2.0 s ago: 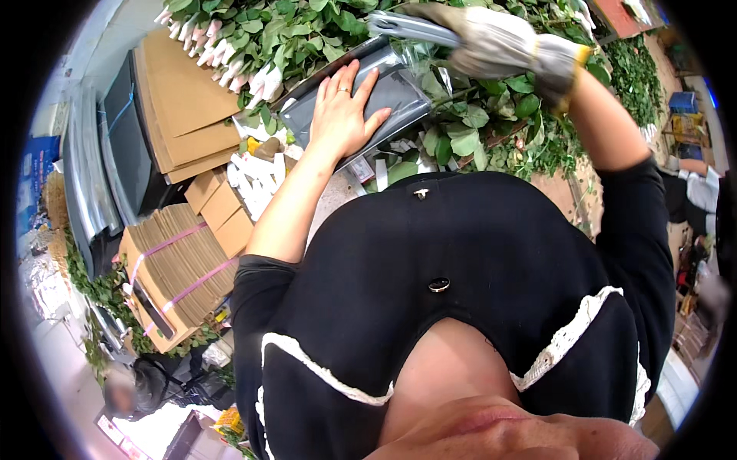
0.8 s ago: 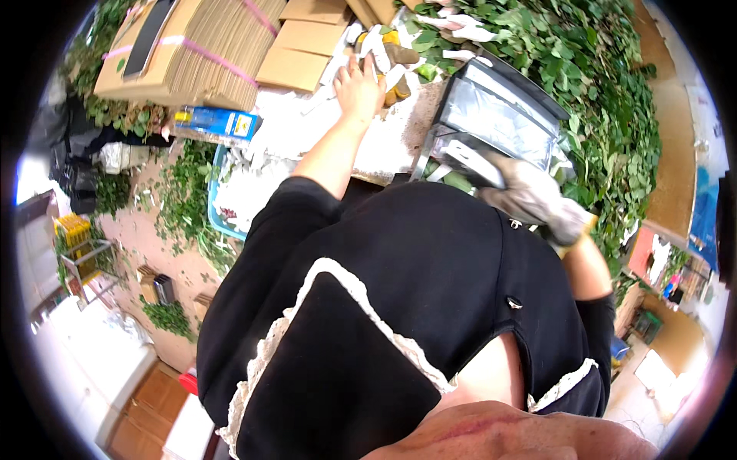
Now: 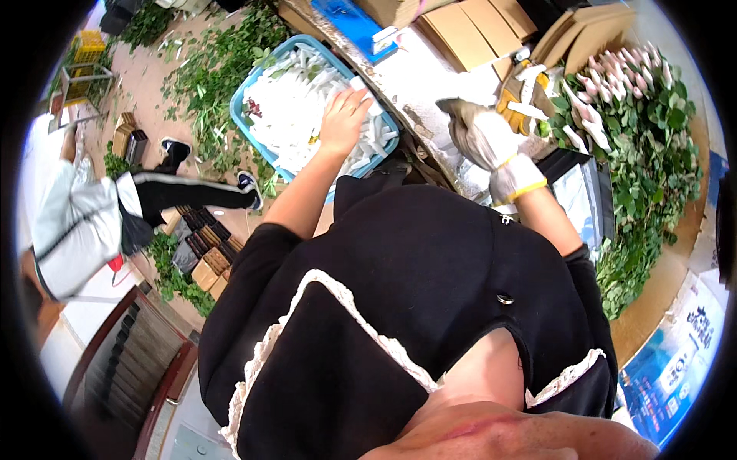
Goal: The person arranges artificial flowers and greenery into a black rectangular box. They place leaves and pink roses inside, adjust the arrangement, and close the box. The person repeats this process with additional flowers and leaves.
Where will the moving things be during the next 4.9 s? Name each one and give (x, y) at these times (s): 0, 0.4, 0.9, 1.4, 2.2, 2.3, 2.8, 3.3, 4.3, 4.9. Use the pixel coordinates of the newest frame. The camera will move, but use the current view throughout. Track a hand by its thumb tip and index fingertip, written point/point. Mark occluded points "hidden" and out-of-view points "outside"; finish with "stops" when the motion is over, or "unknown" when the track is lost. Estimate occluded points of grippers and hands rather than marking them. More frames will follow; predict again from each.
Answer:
rose bouquet in black wrap and clear film: (576, 195) (576, 195) (576, 195) (576, 195) (576, 195) (576, 195) (576, 195) (576, 195) (563, 194) (605, 219)
left hand: (359, 113)/(367, 100) (383, 74)/(385, 63) (380, 56)/(380, 52) (611, 212)/(612, 206) (585, 134)/(577, 139) (495, 146)/(490, 150) (387, 62)/(382, 50) (409, 67)/(410, 69) (544, 120)/(557, 112) (621, 153)/(613, 181)
right hand: (455, 115)/(450, 112) (386, 65)/(377, 33) (456, 161)/(454, 159) (499, 272)/(495, 267) (510, 262)/(512, 248) (510, 247)/(509, 233) (362, 44)/(366, 26) (438, 110)/(437, 112) (573, 187)/(587, 171) (639, 351)/(650, 351)

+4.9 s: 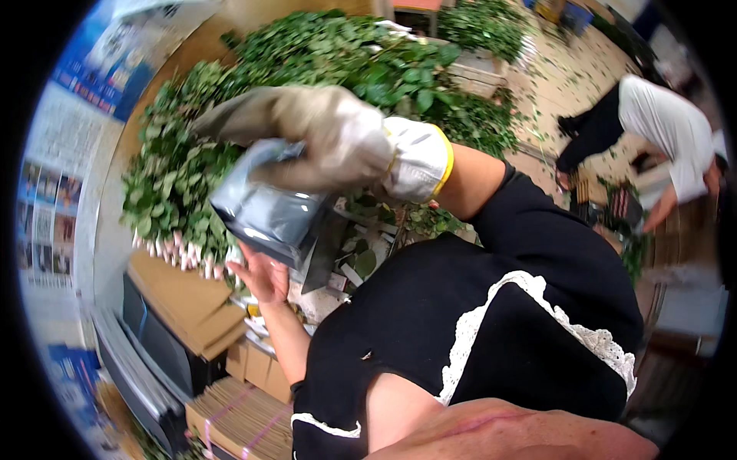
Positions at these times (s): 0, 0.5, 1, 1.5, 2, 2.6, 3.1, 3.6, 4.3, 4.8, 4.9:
rose bouquet in black wrap and clear film: (274, 205) (412, 155) (509, 125) (566, 195) (620, 276) (633, 285) (621, 215) (591, 192) (606, 192) stops
left hand: (226, 262)/(247, 228) (358, 228)/(331, 183) (469, 176)/(477, 115) (557, 187)/(570, 160) (610, 210)/(633, 205) (636, 253)/(639, 246) (626, 195)/(623, 188) (584, 179)/(575, 174) (616, 239)/(613, 237) (613, 255)/(610, 255) (615, 254)/(612, 254)
right hand: (260, 161)/(237, 149) (431, 152)/(429, 151) (500, 143)/(494, 141) (549, 225)/(545, 225) (614, 260)/(609, 259) (640, 268)/(636, 268) (625, 226)/(623, 230) (609, 214)/(610, 217) (608, 247)/(609, 256) (604, 248)/(605, 246) (605, 253)/(606, 248)

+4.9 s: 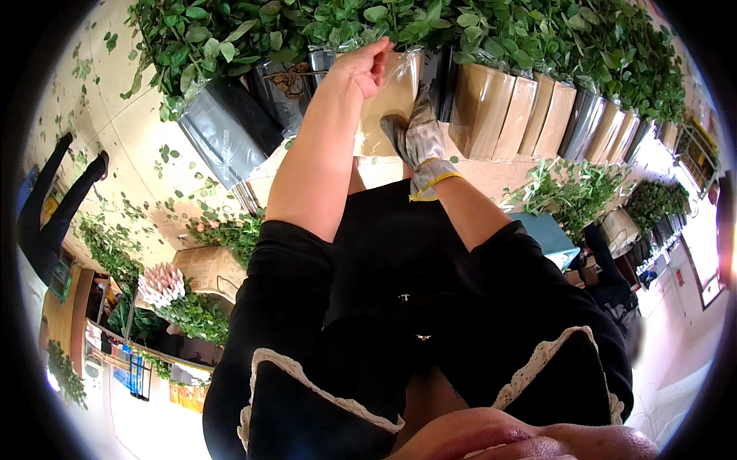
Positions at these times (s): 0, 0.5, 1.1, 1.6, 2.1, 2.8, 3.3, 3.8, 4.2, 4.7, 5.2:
black corrugated wrapping sheet: hidden hidden hidden hidden hidden hidden hidden hidden (497, 386) (524, 386) (412, 429)
left hand: (385, 37)/(387, 48) (320, 47)/(326, 48) (311, 47)/(312, 45) (298, 232)/(295, 222) (373, 283)/(370, 286) (449, 297)/(451, 295) (474, 338)/(471, 336) (496, 359)/(500, 364) (496, 359)/(501, 359) (500, 356)/(506, 354) (499, 357)/(495, 360)
right hand: (419, 162)/(406, 158) (398, 139)/(394, 129) (419, 116)/(429, 96) (317, 146)/(307, 131) (453, 41)/(450, 34) (412, 95)/(409, 74) (366, 327)/(357, 319) (460, 382)/(456, 380) (474, 403)/(474, 399) (521, 393)/(522, 392) (425, 449)/(425, 450)

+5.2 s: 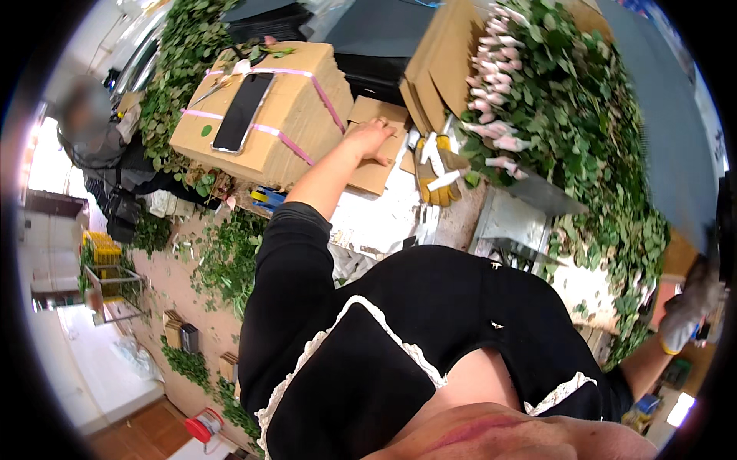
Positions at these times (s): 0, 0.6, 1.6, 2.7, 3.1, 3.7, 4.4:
black corrugated wrapping sheet: (668, 127) (571, 177) (517, 195) (520, 236) (520, 242) (515, 242) (531, 217)
small brown cardboard piece: (378, 136) (378, 133) (525, 212) (510, 217) (509, 216) (504, 218) (501, 218)
left hand: (385, 163)/(394, 130) (387, 148)/(385, 125) (508, 217)/(510, 212) (478, 225)/(492, 209) (491, 239)/(513, 221) (481, 236)/(501, 223) (481, 243)/(510, 219)
right hand: (708, 247)/(713, 223) (615, 282)/(612, 269) (580, 228)/(566, 221) (520, 233)/(517, 235) (508, 230)/(512, 241) (504, 232)/(510, 242) (532, 251)/(524, 245)

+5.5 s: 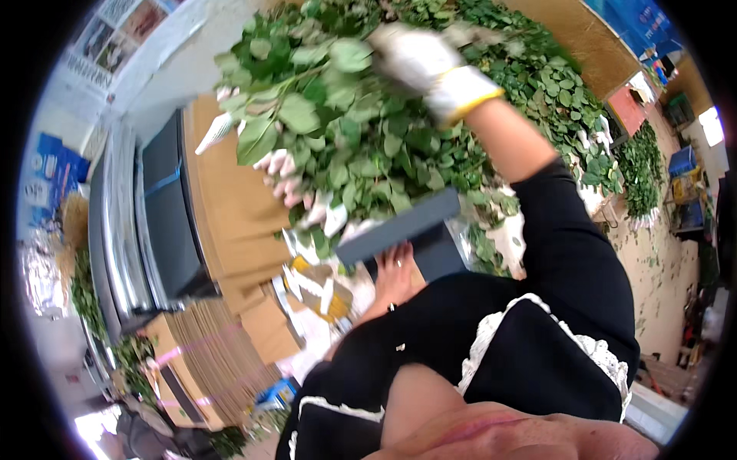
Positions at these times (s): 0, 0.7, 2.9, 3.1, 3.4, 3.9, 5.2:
leafy rose with white net sleeve: (302, 92) (456, 268) (440, 268) stops
bunch of net-sleeved pink roses: hidden hidden (354, 181) (340, 176) (326, 167) (328, 146) (604, 25)
left hand: (419, 276)/(408, 245) (407, 297)/(400, 270) (323, 213)/(311, 194) (303, 211)/(295, 196) (269, 133)/(270, 121) (271, 163)/(279, 142) (290, 203)/(295, 194)
right hand: (385, 57)/(383, 48) (395, 127)/(377, 126) unknown

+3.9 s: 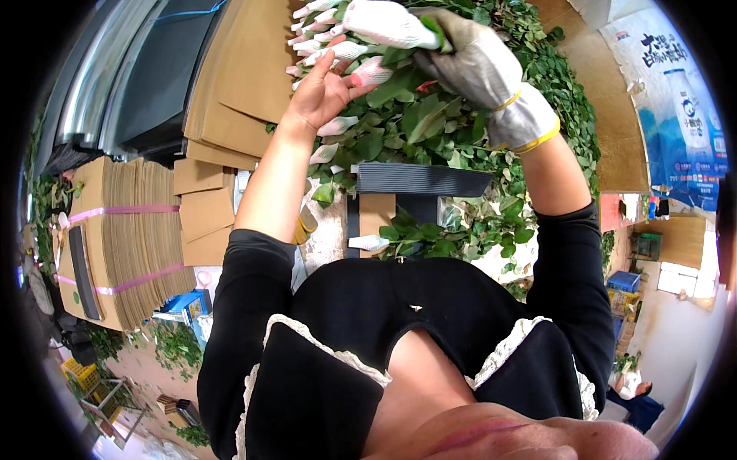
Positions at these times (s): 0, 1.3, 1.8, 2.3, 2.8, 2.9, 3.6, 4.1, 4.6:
bunch of net-sleeved pink roses: (409, 69) (651, 147) (450, 66) (647, 117) (690, 188) (695, 188) (260, 260) (251, 262) (250, 259)
left hand: (331, 50)/(344, 38) (296, 104)/(306, 98) outside (372, 105)/(369, 90) (325, 142)/(324, 121) (348, 118)/(345, 96) (196, 294)/(193, 249) (211, 270)/(213, 228) (208, 276)/(222, 224)
right hand: (413, 51)/(410, 21) (662, 135)/(666, 127) (458, 14)/outside (524, 118)/(519, 66) (691, 200)/(700, 196) (696, 195)/(705, 192) (254, 246)/(203, 208) (248, 266)/(201, 230) (248, 262)/(203, 233)

